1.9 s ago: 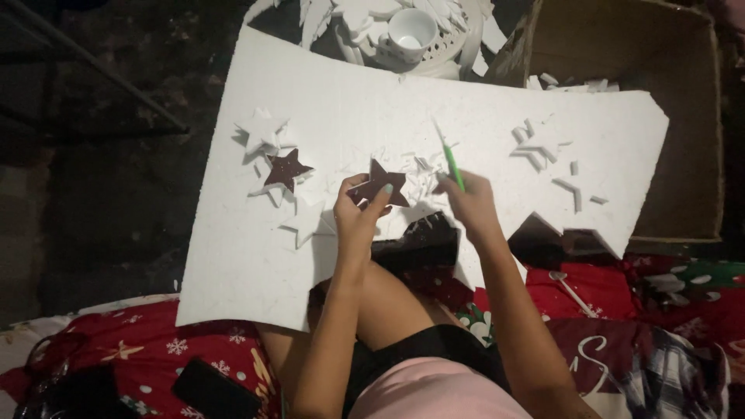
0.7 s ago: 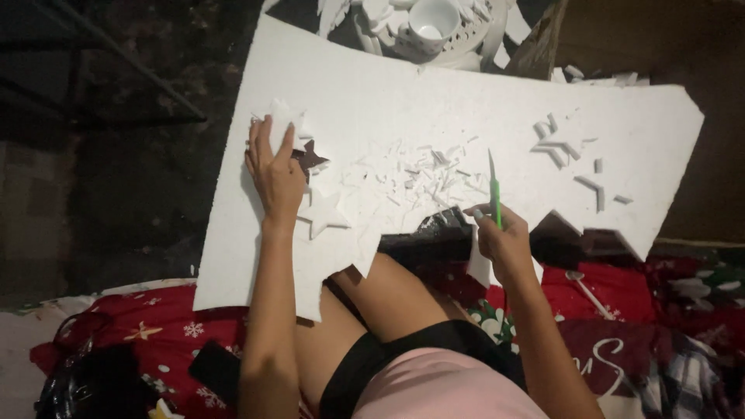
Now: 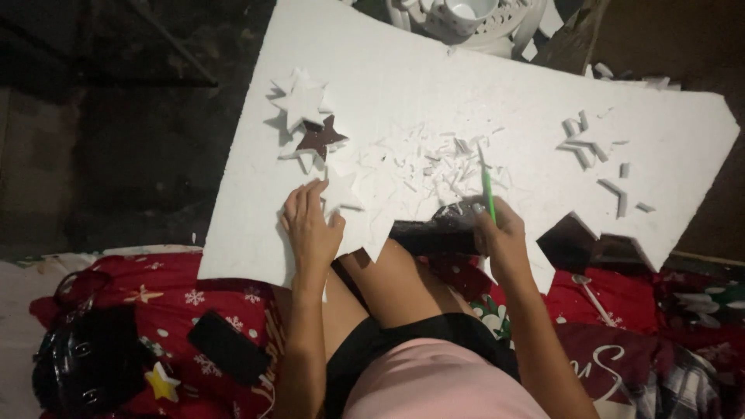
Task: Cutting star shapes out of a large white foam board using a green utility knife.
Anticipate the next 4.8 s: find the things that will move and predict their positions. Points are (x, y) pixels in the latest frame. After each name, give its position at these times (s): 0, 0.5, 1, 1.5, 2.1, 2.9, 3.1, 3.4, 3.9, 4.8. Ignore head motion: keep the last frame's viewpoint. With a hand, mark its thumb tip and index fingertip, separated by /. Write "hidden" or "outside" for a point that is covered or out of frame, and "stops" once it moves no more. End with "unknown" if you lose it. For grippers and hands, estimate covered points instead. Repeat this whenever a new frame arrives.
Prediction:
green utility knife: (488, 192) (474, 174) (470, 137) (469, 166) (451, 162) (454, 216) (448, 224) (448, 231) (445, 239) (438, 245)
foam star with brown face: (340, 192) (425, 191) (413, 183) (405, 172) (411, 195) (389, 193) (388, 202) (402, 209) stops
left hand: (336, 217)/(328, 184) (441, 220)/(402, 173) (417, 195)/(403, 176) (405, 182)/(393, 175) (411, 192)/(399, 170) (411, 196)/(388, 181) (415, 199)/(394, 191) (414, 204)/(400, 204) (409, 218)/(396, 209) (414, 223)/(393, 216)
right hand: (477, 209)/(472, 203) (455, 189)/(453, 184) (463, 163)/(453, 153) (467, 180)/(452, 168) (439, 182)/(439, 177) (462, 241)/(444, 238) (456, 249)/(437, 251) (456, 255)/(438, 260) (453, 264)/(436, 268) (455, 285)/(446, 234)

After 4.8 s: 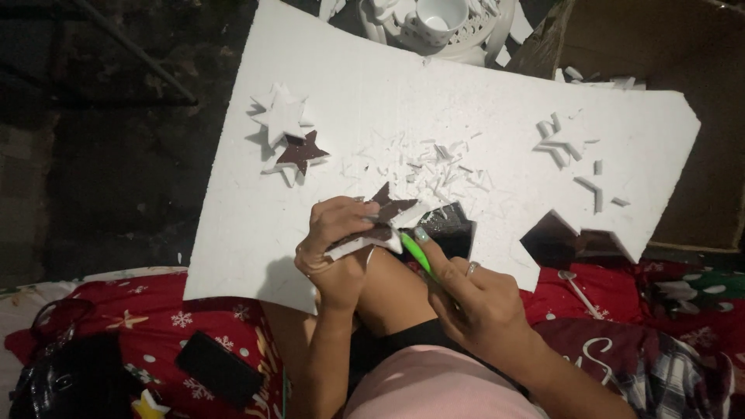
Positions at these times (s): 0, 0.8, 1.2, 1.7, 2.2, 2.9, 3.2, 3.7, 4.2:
green utility knife: (416, 253) (420, 207) (432, 198) (441, 197) (453, 188) (446, 186) (442, 191) (439, 196) (434, 198)
foam star with brown face: (377, 222) (381, 185) (389, 179) (392, 178) (388, 178) (400, 180) stops
left hand: (391, 231)/(369, 226) (384, 182)/(387, 184) (388, 183)/(397, 185) (390, 181)/(400, 186) (396, 183)/(388, 171) (403, 186)/(398, 171) (402, 186)/(399, 171) stops
right hand: (435, 290)/(422, 241) (430, 237)/(425, 206) (443, 224)/(440, 205) (453, 222)/(452, 208) (459, 214)/(456, 200) (456, 210)/(449, 206) (452, 211)/(444, 211) (446, 213)/(439, 221) (440, 214)/(436, 226)

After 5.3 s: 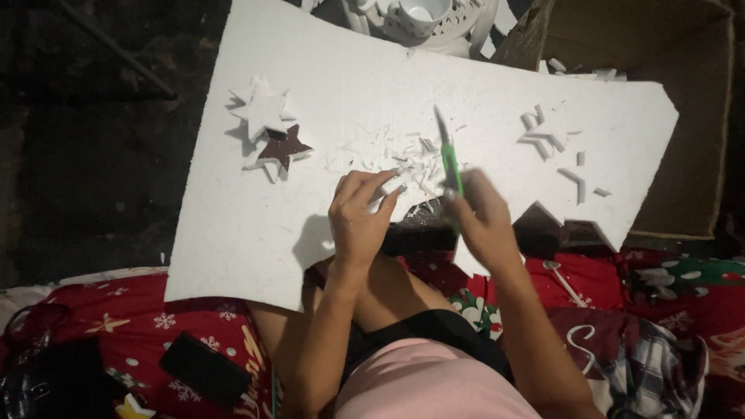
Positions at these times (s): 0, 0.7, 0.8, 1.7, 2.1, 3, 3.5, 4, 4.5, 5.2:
green utility knife: (451, 163) (443, 123) (431, 133) (437, 142) (442, 151) (454, 157) (449, 162) (454, 146) (467, 138) (462, 146)
foam star with brown face: (390, 186) (408, 186) (409, 188) (407, 176) (408, 175) (415, 184) (418, 194) (417, 169) (425, 153) (422, 165)
left hand: (396, 189)/(394, 174) (411, 194)/(399, 180) (413, 194)/(396, 167) (405, 173)/(388, 158) (391, 159)/(390, 164) (391, 158)/(396, 161) (402, 178)/(404, 176) (364, 146)/(365, 133) (393, 178)/(396, 173) (418, 150)/(418, 143)
right hand: (445, 196)/(443, 188) (435, 149)/(442, 147) (428, 159)/(432, 160) (425, 173)/(428, 169) (423, 175)/(430, 175) (438, 181)/(440, 175) (437, 186)/(436, 181) (438, 166)/(441, 170) (448, 151)/(450, 161) (441, 164)/(446, 164)

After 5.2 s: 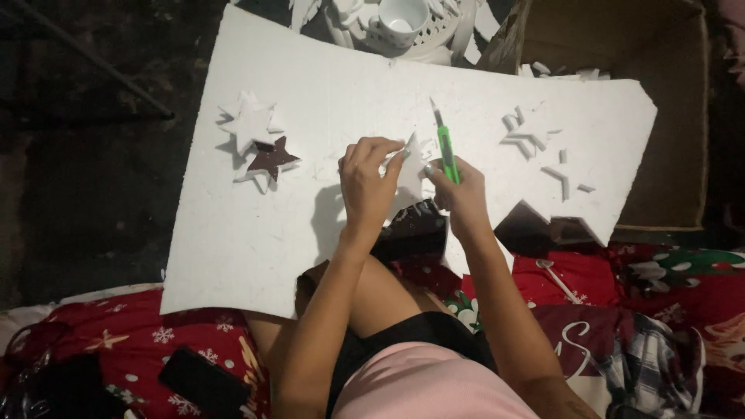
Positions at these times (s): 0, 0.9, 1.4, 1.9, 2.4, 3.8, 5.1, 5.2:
green utility knife: (446, 150) (440, 150) (432, 141) (433, 145) (414, 155) (450, 175) (485, 189) (485, 189)
foam star with brown face: (409, 170) (403, 174) (407, 184) (401, 179) (403, 196) (263, 121) (259, 115) (259, 115)
left hand: (403, 156)/(403, 149) (405, 181)/(399, 164) (410, 187)/(401, 170) (403, 183)/(391, 167) (412, 200)/(397, 180) (259, 131)/(239, 114) (282, 245)/(279, 231) (275, 248)/(270, 233)
right hand: (426, 169)/(432, 169) (430, 169)/(431, 171) (422, 167)/(425, 168) (428, 170)/(431, 175) (414, 180)/(412, 172) (457, 199)/(455, 189) (528, 155)/(536, 116) (528, 155)/(530, 114)

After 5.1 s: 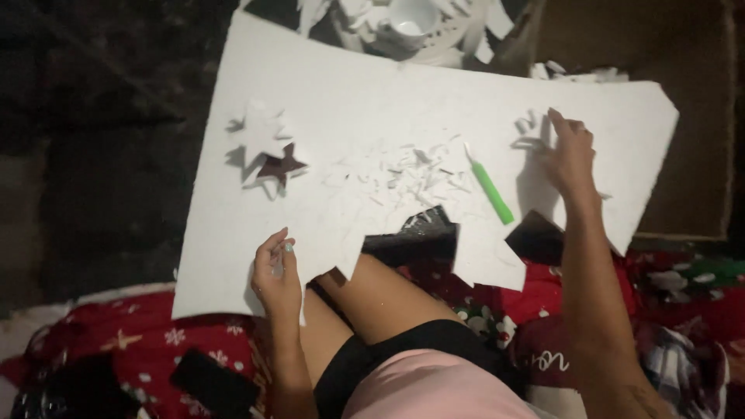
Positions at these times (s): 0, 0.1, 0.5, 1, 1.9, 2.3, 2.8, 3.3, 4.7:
green utility knife: (490, 190) (490, 190) (490, 190) (490, 190) (490, 190) (490, 190) (490, 190) (490, 190) (522, 190)
stack of white foam stars: (537, 132) (534, 130) (532, 130) (370, 103) (314, 103) stops
white foam star: (584, 177) (584, 177) (584, 177) (584, 177) (584, 177) (611, 177) (490, 124) (321, 94) (321, 94)
pile of foam scraps: (417, 175) (417, 175) (417, 175) (417, 175) (417, 175) (417, 175) (417, 175) (417, 175) (430, 159)
left hand: (287, 246)/(285, 233) (280, 249)/(276, 234) (289, 202)/(245, 170) (303, 188)/(259, 151) (310, 176)/(275, 146) (307, 227)/(290, 202) (272, 267)/(254, 245) (272, 281)/(254, 259) (460, 151)/(439, 123)
right hand: (539, 154)/(548, 114) (539, 155)/(542, 112) (541, 149)/(539, 108) (383, 120)/(373, 79) (347, 126)/(342, 65) (590, 176)/(622, 145) (480, 140)/(503, 110) (364, 117)/(368, 85) (524, 194)/(530, 186)

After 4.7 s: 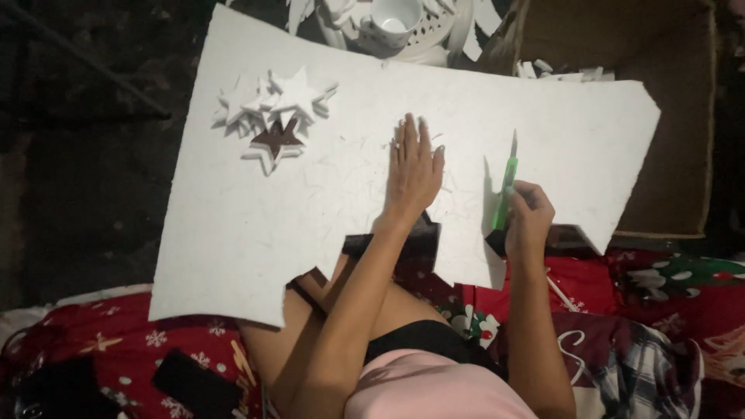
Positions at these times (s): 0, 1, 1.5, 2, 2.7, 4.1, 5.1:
green utility knife: (506, 189) (525, 209) (424, 188) (363, 183) stops
foam star with brown face: (240, 100) (240, 100) (246, 95) (240, 104) (248, 88) (292, 61) (293, 71)
stack of white foam stars: (286, 102) (286, 102) (286, 102) (286, 102) (298, 113) (332, 86) (388, 95)
white foam star: (298, 93) (298, 93) (298, 93) (298, 93) (299, 103) (326, 55) (399, 79)
left hand: (442, 149)/(422, 121) (254, 116)/(221, 102) (260, 111)/(229, 110) (256, 84)/(226, 97) (280, 104)/(245, 91) (307, 74)/(282, 41) (290, 76)/(265, 74)
right hand: (506, 193)/(513, 185) (519, 208)/(526, 199) (427, 210)/(429, 188) (348, 148)/(354, 120) (307, 105)/(325, 84) (345, 112)/(345, 80) (403, 97)/(424, 58)

